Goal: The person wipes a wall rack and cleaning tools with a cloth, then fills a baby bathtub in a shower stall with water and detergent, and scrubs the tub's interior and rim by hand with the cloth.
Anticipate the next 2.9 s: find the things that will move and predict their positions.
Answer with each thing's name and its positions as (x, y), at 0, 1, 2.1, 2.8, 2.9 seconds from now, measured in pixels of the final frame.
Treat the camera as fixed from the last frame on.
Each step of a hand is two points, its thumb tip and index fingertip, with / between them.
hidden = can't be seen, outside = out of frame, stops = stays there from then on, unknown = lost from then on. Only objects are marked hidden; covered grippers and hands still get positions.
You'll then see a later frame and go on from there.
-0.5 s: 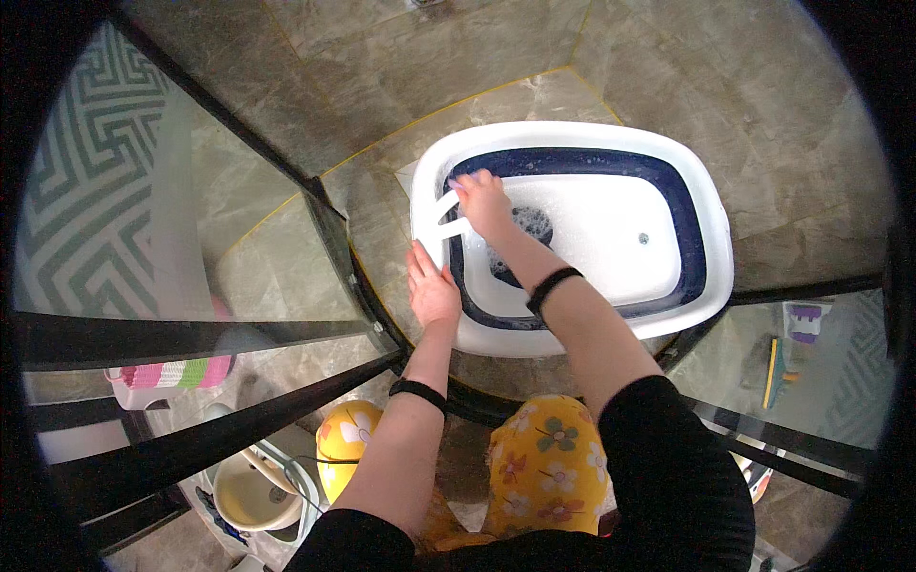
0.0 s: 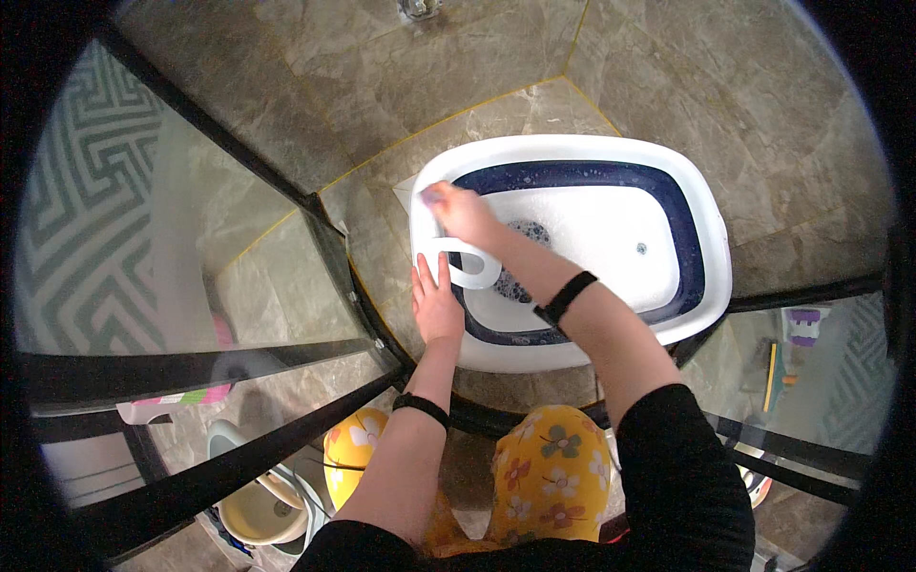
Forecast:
small pink-purple cloth: (429, 197) (483, 136) (474, 202) (465, 324) (462, 331)
left hand: (442, 296)/(438, 256) (466, 281)/(463, 243) (471, 274)/(461, 241) (441, 280)/(419, 250) (439, 281)/(417, 250)
right hand: (427, 204)/(429, 204) (465, 142)/(482, 122) (475, 199)/(469, 189) (458, 322)/(454, 315) (460, 337)/(457, 333)

